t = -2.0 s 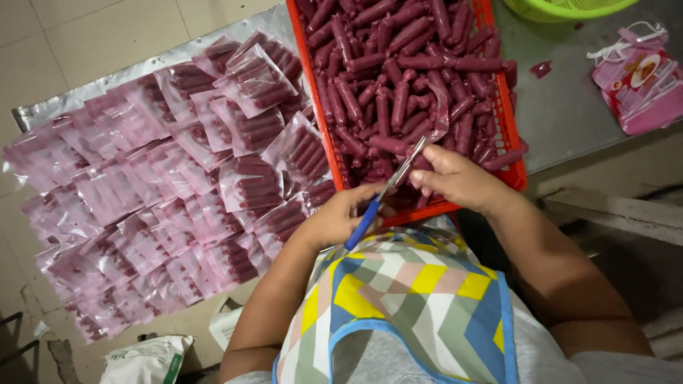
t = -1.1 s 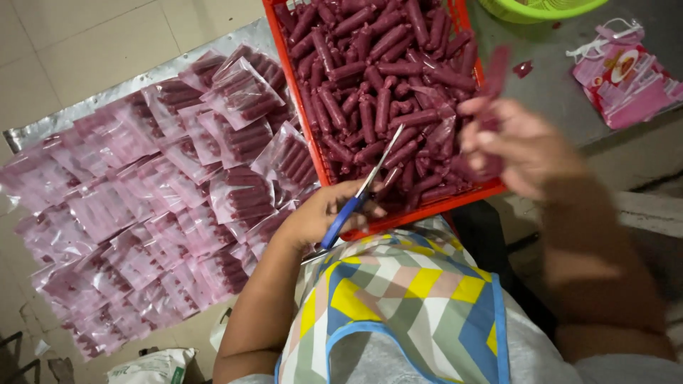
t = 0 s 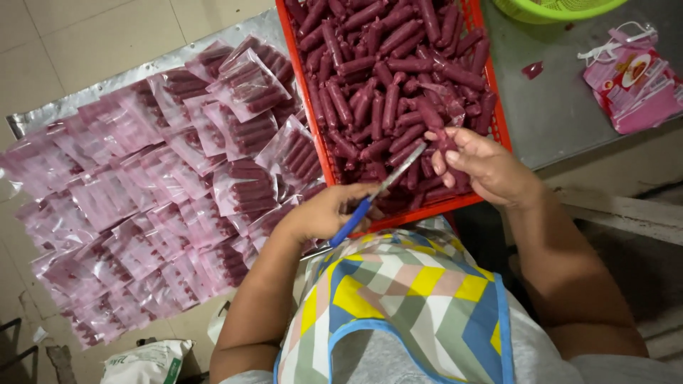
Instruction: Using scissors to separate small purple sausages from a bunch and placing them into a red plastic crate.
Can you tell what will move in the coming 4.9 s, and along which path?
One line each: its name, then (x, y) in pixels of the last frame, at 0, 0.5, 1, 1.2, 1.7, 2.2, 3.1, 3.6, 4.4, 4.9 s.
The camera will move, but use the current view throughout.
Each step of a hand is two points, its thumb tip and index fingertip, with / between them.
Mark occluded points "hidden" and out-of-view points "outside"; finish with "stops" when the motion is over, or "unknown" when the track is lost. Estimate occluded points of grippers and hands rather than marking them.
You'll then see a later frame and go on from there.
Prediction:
blue-handled scissors: (372, 199) (376, 178) (386, 194) (382, 181) (373, 156) (363, 125) (374, 120) (389, 128) (382, 98) (338, 132)
string of purple sausages: (447, 147) (426, 154) (433, 152) (426, 154) (432, 90) (416, 85) (425, 72) (416, 72) (456, 45) hidden
left hand: (368, 223)/(386, 184) (379, 209)/(391, 170) (381, 226)/(395, 185) (383, 215)/(393, 175) (371, 189)/(382, 151) (366, 157)/(375, 122) (376, 152)/(385, 115) (388, 152)/(389, 115) (367, 112)/(371, 86) (330, 156)/(329, 122)
right hand: (447, 157)/(431, 136) (429, 181)/(428, 164) (439, 162)/(425, 142) (419, 171)/(404, 150) (426, 97)/(420, 82) (428, 117)/(427, 99) (425, 94)/(417, 75) (423, 99)/(409, 85) (448, 39)/(454, 27) (441, 45)/(434, 39)

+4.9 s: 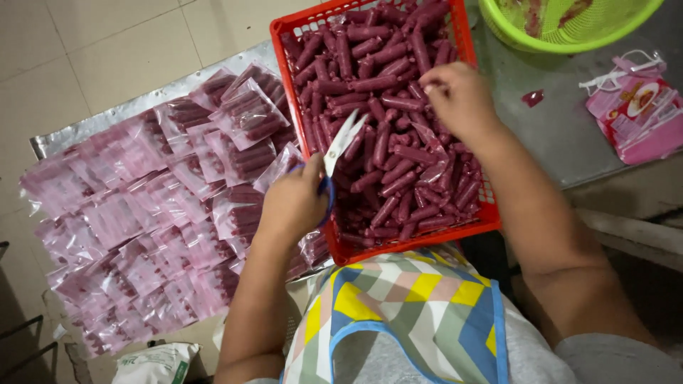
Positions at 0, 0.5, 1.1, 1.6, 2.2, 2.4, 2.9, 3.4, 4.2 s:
blue-handled scissors: (329, 166) (312, 192) (322, 170) (335, 164) (336, 171) (346, 165) (355, 154) (367, 170) (363, 175)
long string of purple sausages: hidden (383, 107) (455, 119) (591, 153) (427, 117) (418, 112) (405, 117) (442, 113) (441, 114)
left hand: (320, 190)/(321, 156) (313, 219)/(302, 183) (322, 192)/(315, 156) (334, 192)/(330, 155) (341, 196)/(349, 164) (351, 196)/(364, 168) (363, 181)/(375, 144) (361, 195)/(376, 159) (357, 207)/(375, 168)
right hand: (430, 84)/(423, 78) (375, 107)/(379, 104) (477, 144)/(475, 140) outside (412, 81)/(412, 85) (401, 91)/(400, 80) (390, 118)/(382, 101) (437, 114)/(425, 104) (437, 120)/(427, 114)

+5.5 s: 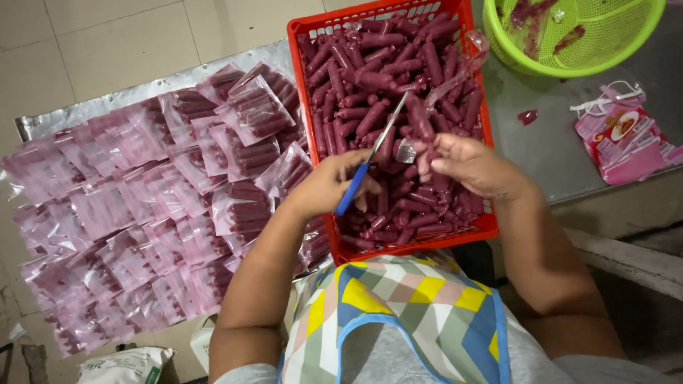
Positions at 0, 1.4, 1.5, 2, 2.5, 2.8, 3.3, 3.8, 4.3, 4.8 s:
blue-handled scissors: (368, 160) (385, 170) (387, 168) (384, 173) (385, 172) (382, 148) (376, 190) (372, 163) (371, 182) (380, 193)
long string of purple sausages: (429, 139) (427, 123) (434, 118) (442, 99) (431, 118) (433, 113) (440, 135) (416, 146) (550, 157) (454, 136)
left hand: (367, 191)/(381, 157) (376, 193)/(387, 160) (382, 190)/(392, 157) (368, 197)/(382, 156) (381, 197)/(392, 165) (382, 184)/(391, 139) (371, 217)/(389, 188) (372, 194)/(386, 155) (371, 206)/(384, 181) (377, 223)/(391, 188)
right hand: (430, 172)/(416, 150) (415, 151)/(406, 120) (421, 142)/(413, 106) (433, 80)/(430, 60) (444, 124)/(440, 100) (417, 152)/(413, 140) (441, 154)/(435, 126) (405, 177)/(401, 153) (657, 78)/(620, 84) (451, 148)/(441, 131)

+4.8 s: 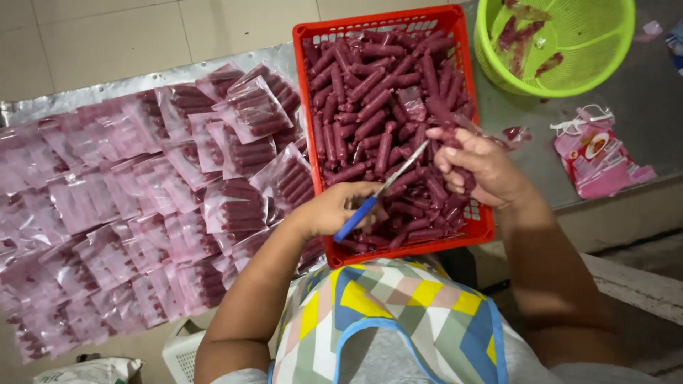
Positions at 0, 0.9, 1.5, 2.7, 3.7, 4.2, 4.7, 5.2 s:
blue-handled scissors: (378, 193) (387, 195) (373, 184) (383, 187) (393, 193) (362, 189) (353, 195) (352, 195)
long string of purple sausages: (451, 141) (443, 143) (444, 145) (428, 166) (468, 120) hidden hidden hidden
long strip of empty sausage casing: (493, 137) (493, 137) (493, 137) hidden hidden (476, 119) (486, 95) (453, 76)
left hand: (374, 222)/(389, 189) (380, 214)/(395, 183) (366, 210)/(382, 179) (375, 214)/(393, 183) (381, 213)/(384, 184) (355, 209)/(353, 193) (343, 218)/(346, 186) (342, 217)/(350, 184)
right hand: (448, 152)/(439, 136) (441, 166)/(428, 145) (441, 159)/(428, 143) (427, 154)/(413, 141) (454, 119)/(469, 104) (458, 121)/(452, 112) (434, 118)/(430, 106) (409, 136)/(407, 123)

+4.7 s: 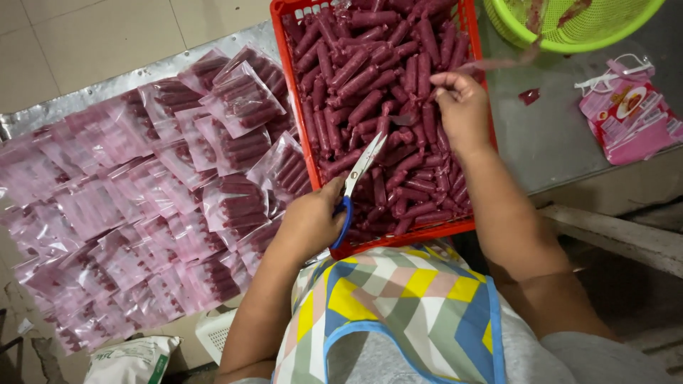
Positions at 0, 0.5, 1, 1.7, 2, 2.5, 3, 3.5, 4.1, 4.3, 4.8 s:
blue-handled scissors: (351, 185) (350, 185) (407, 182) (422, 160) (420, 161) (411, 185) (357, 179) (376, 191) (372, 176) (375, 174) (392, 171)
short string of purple sausages: hidden hidden hidden hidden hidden (413, 113) (413, 110) (422, 122) (438, 113) (456, 97) (446, 107)
long strip of empty sausage casing: (493, 64) (453, 44) (495, 65) (472, 71) (468, 75) (556, 10) (575, 7) (575, 7) (575, 7) (575, 7) hidden
left hand: (342, 210)/(343, 175) (340, 210)/(347, 174) (410, 209)/(429, 189) (425, 187)/(444, 160) (425, 190)/(440, 164) (416, 215)/(429, 187) (370, 207)/(377, 176) (380, 217)/(391, 189) (374, 196)/(383, 163) (364, 206)/(369, 165) (382, 191)/(382, 158)
right hand: (437, 91)/(432, 78) (409, 114)/(407, 99) (476, 89)/(477, 77) (463, 103)/(475, 91) (463, 110)/(476, 102) (562, 6)/outside (404, 126)/(417, 99) (428, 139)/(413, 117) (436, 124)/(422, 113) (452, 95)/(442, 84) (435, 101)/(433, 97)

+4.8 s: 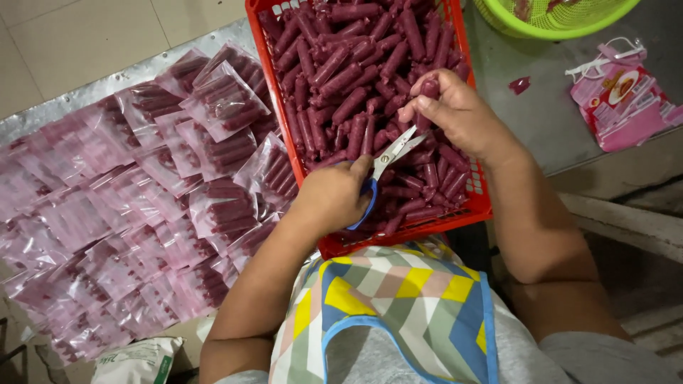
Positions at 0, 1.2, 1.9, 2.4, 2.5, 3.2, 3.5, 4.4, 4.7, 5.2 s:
blue-handled scissors: (378, 170) (370, 185) (404, 179) (401, 181) (399, 179) (345, 177) (352, 181) (359, 170) (365, 167) (363, 165)
short string of purple sausages: (427, 105) (462, 113) (464, 107) (465, 103) (462, 101) hidden hidden hidden hidden hidden
thin purple casing scrap: hidden hidden hidden hidden hidden hidden hidden (471, 84) (556, 11) hidden
left hand: (369, 191)/(368, 157) (371, 210)/(381, 174) (394, 204)/(427, 192) (404, 206)/(425, 188) (401, 205)/(421, 185) (351, 198)/(364, 174) (359, 206)/(372, 182) (370, 190)/(377, 169) (375, 187)/(384, 166) (376, 188)/(382, 166)
right hand: (417, 98)/(415, 94) (467, 97)/(469, 90) (464, 104)/(460, 99) (467, 99)/(465, 95) (467, 95)/(466, 91) (424, 133)/(432, 131) (408, 135)/(412, 117) (477, 79)/(471, 77) (589, 6)/(579, 17) (508, 86)/(512, 79)

